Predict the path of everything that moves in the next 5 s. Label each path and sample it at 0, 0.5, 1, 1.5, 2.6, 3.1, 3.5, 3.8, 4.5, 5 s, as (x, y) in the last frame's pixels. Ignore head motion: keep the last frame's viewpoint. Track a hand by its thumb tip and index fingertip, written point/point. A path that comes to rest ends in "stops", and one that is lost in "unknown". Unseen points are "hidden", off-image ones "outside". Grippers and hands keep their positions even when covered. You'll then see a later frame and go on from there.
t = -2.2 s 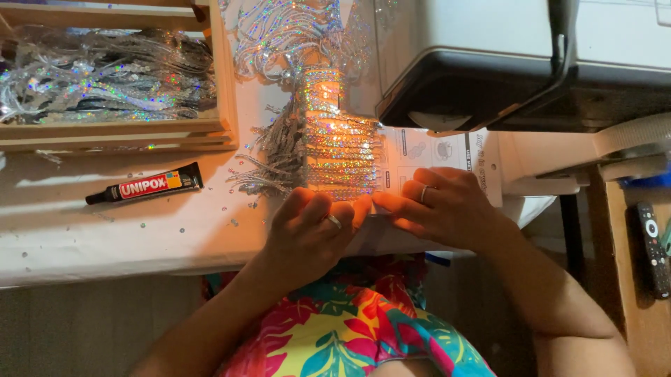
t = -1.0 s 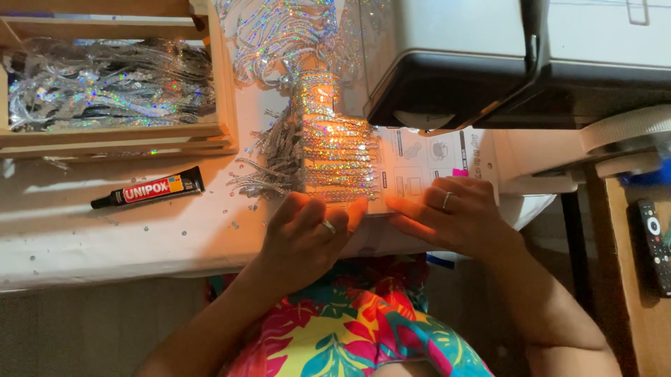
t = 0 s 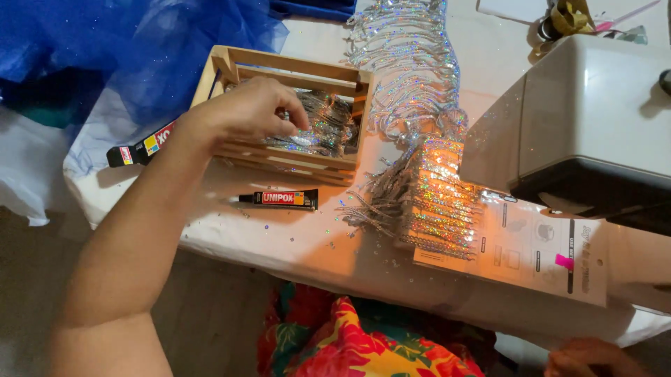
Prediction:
silver sequin strand: hidden hidden (329, 131) (319, 115) (400, 309) (426, 301) (454, 257) (458, 265) (470, 299) (469, 301)
left hand: (290, 131)/(300, 133) (315, 156)/(320, 155) (322, 138)/(322, 137) (292, 115)/(295, 114) (391, 302)/(381, 300) (408, 299)/(406, 292) (432, 260)/(447, 258) (450, 265)/(450, 265) (474, 300)/(462, 294) (466, 307)/(461, 301)
right hand: (563, 361)/(555, 360) (592, 344)/outside (564, 367)/(555, 349) (508, 369)/(493, 360) (430, 326)/(440, 315) (457, 321)/(461, 309) (472, 265)/(499, 275) (477, 273)/(487, 273) (488, 306)/(482, 301) (490, 320)/(507, 311)

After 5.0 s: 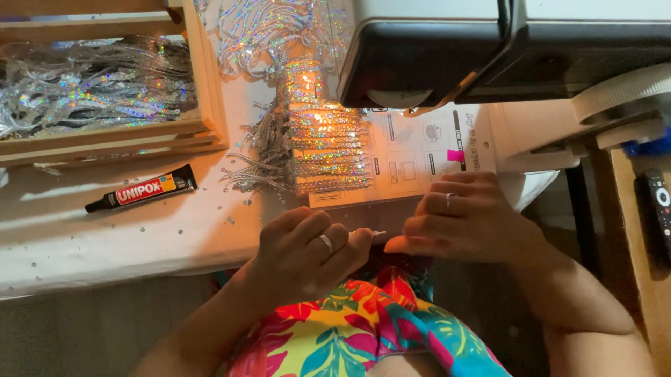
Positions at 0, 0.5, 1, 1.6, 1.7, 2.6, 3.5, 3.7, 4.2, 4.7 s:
silver sequin strand: (374, 234) (372, 220) (354, 190) (349, 188) (350, 189) (345, 191) (311, 196) (322, 202) stops
left hand: (368, 245)/(362, 240) (371, 235)/(360, 225) (350, 212)/(354, 198) (349, 211)/(348, 203) (349, 210)/(347, 203) (347, 209)/(340, 205) (239, 170)/(236, 169) (230, 173)/(227, 179) (34, 79)/(45, 84) (85, 99)/(99, 97)
right hand: (392, 249)/(407, 233) (381, 236)/(388, 224) (376, 191)/(391, 195) (381, 200)/(388, 199) (382, 198)/(389, 201) (382, 213)/(388, 202) (385, 216)/(397, 199) (386, 211)/(385, 199) (400, 203)/(375, 194) (400, 203)/(375, 195)

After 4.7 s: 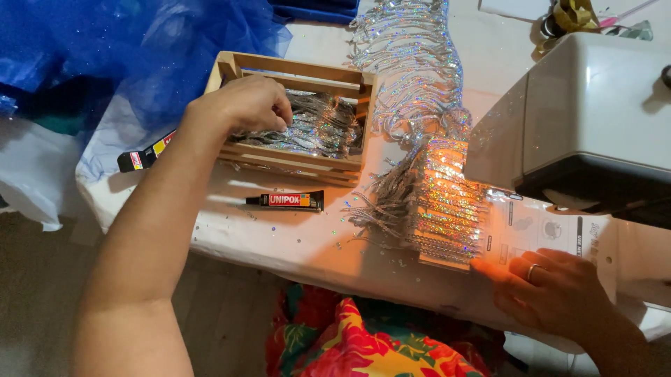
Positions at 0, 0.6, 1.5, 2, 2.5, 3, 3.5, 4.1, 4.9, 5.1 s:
silver sequin strand: hidden (313, 132) (256, 89) (365, 229) (445, 294) (447, 302) (445, 306) (450, 308) (434, 306) (446, 312)
left hand: (280, 126)/(287, 127) (320, 137)/(304, 133) (214, 43)/(213, 39) (356, 209)/(355, 208) (446, 307)/(442, 303) (445, 313)/(439, 311) (441, 317)/(438, 314) (446, 310)/(443, 313) (435, 318)/(438, 318) (438, 321)/(441, 330)
right hand: (498, 280)/(477, 264) (501, 280)/(479, 261) (526, 303)/(522, 290) (502, 324)/(527, 326) (467, 306)/(462, 295) (454, 309)/(457, 302) (452, 309)/(456, 310) (452, 317)/(456, 309) (450, 315)/(452, 315) (451, 314)/(453, 315)

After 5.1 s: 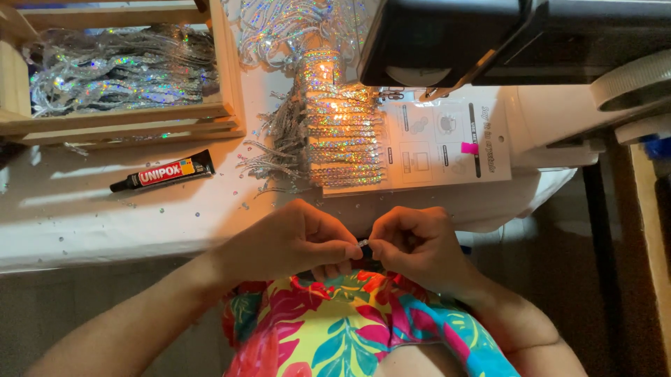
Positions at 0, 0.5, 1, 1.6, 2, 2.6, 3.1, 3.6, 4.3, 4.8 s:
silver sequin strand: (362, 244) (302, 238) (333, 256) (317, 255) (346, 255) (346, 245) (328, 242) (333, 238) (338, 238) (349, 230)
left hand: (354, 256)/(361, 263) (245, 201)/(265, 187) (337, 268)/(341, 260) (337, 288)/(342, 229) (346, 255)/(352, 244) (342, 248)/(343, 246) (353, 249)/(354, 245) (362, 246)/(361, 245) (362, 243)/(360, 245) (376, 227)/(373, 229)
right hand: (367, 245)/(370, 244) (351, 267)/(336, 262) (346, 260)/(338, 259) (357, 257)/(349, 258) (357, 253)/(345, 252) (373, 255)/(362, 235) (371, 250)/(360, 234) (364, 248)/(369, 228) (379, 242)/(372, 229) (384, 225)/(384, 220)

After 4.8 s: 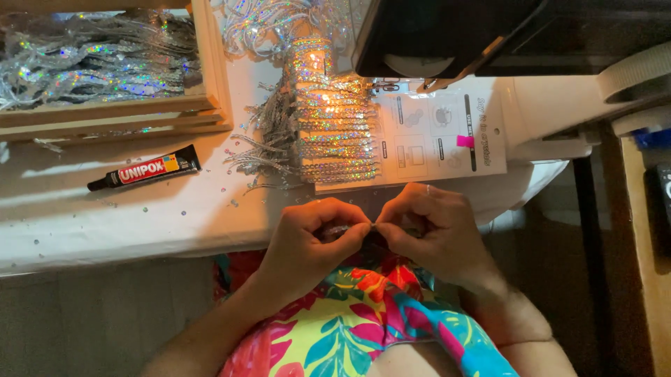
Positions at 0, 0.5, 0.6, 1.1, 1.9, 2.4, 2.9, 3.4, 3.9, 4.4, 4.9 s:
silver sequin strand: (341, 229) (353, 189) (352, 188) (350, 184) (352, 180) (352, 180) (352, 182) (353, 186) (323, 188) (328, 188) hidden
left hand: (369, 227)/(365, 228) (348, 206)/(370, 186) (347, 204)/(370, 185) (342, 200)/(369, 182) (352, 187)/(349, 186) (355, 185)/(342, 196) (361, 198)/(347, 194) (340, 193)/(343, 187) (270, 198)/(276, 191) (243, 178)/(251, 167) (367, 173)/(370, 166)
right hand: (377, 224)/(377, 219) (380, 182)/(387, 183) (377, 181)/(389, 183) (376, 182)/(394, 184) (388, 200)/(385, 183) (387, 212)/(378, 183) (388, 182)/(378, 178) (379, 179)/(382, 180) (374, 182)/(384, 179) (372, 184)/(383, 178) (382, 186)/(387, 181)

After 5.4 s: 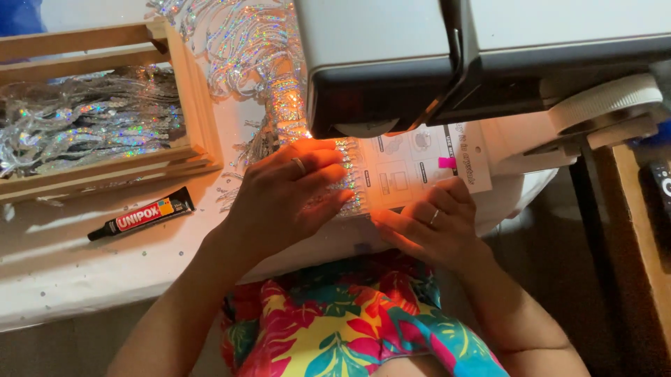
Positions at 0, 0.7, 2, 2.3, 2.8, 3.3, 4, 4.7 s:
left hand: (348, 187)/(341, 178) (352, 196)/(333, 163) (345, 165)/(329, 164) (343, 165)/(333, 155) (339, 168)/(335, 152) (340, 168)/(336, 154) (345, 165)/(337, 152) (342, 163)/(339, 152)
right hand: (379, 216)/(381, 213) (387, 163)/(387, 162) (415, 157)/(378, 156) (372, 150)/(397, 150) (386, 146)/(402, 159) (370, 154)/(378, 169) (379, 158)/(376, 156) (377, 156)/(368, 153)

